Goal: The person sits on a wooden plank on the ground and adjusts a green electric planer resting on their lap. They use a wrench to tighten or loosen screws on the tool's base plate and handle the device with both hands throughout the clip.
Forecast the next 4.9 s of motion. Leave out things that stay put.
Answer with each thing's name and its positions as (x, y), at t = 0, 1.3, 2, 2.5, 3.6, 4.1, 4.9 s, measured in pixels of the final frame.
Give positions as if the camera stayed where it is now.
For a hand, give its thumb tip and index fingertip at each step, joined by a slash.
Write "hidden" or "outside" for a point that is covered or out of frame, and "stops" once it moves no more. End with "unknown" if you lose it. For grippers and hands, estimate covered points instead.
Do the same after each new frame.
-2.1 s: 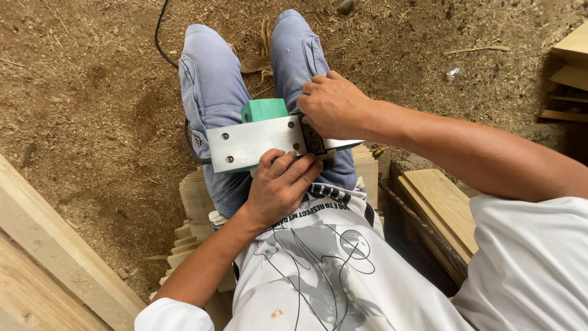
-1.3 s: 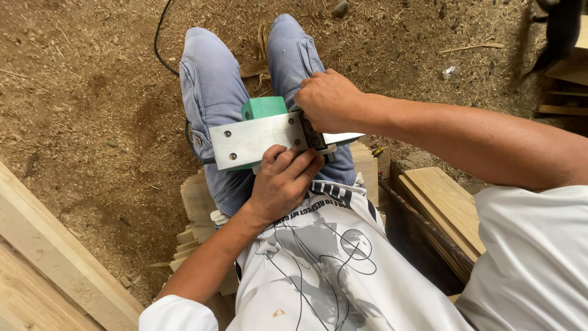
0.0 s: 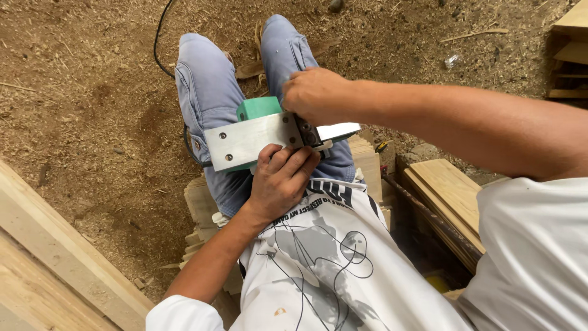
right hand: (305, 113)/(301, 110) (299, 97)/(303, 92) (314, 134)/(315, 129) (314, 137)/(312, 128) (318, 139)/(314, 129) (314, 141)/(305, 133) (316, 142)/(308, 130)

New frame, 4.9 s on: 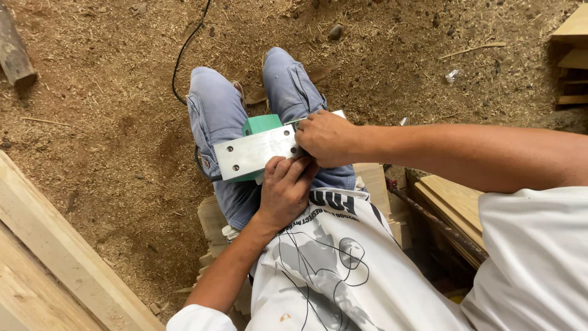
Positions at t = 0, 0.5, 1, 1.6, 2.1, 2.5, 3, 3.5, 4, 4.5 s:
right hand: (318, 154)/(310, 143) (316, 154)/(309, 143) (314, 97)/(318, 97) (324, 152)/(305, 109) (319, 152)/(303, 115) (318, 154)/(303, 115) (318, 153)/(302, 115) (327, 148)/(307, 113) (322, 152)/(293, 113) (327, 155)/(291, 112)

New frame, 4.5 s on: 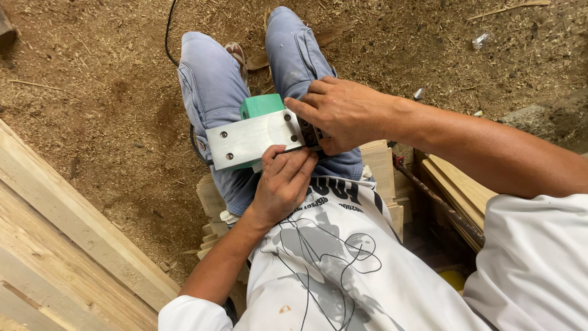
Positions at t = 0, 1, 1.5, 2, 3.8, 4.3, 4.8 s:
green electric planer: (279, 131) (278, 130) (276, 134) (277, 134) (286, 144) (288, 151) (289, 136)
left hand: (309, 168)/(314, 153) (305, 168)/(316, 151) (304, 172)/(316, 153) (305, 171)/(316, 152) (317, 183)/(316, 156) (320, 191)/(319, 161) (318, 171)/(317, 146)
right hand: (330, 146)/(291, 97) (318, 134)/(313, 125) (318, 141)/(311, 131) (313, 142)/(310, 132) unknown

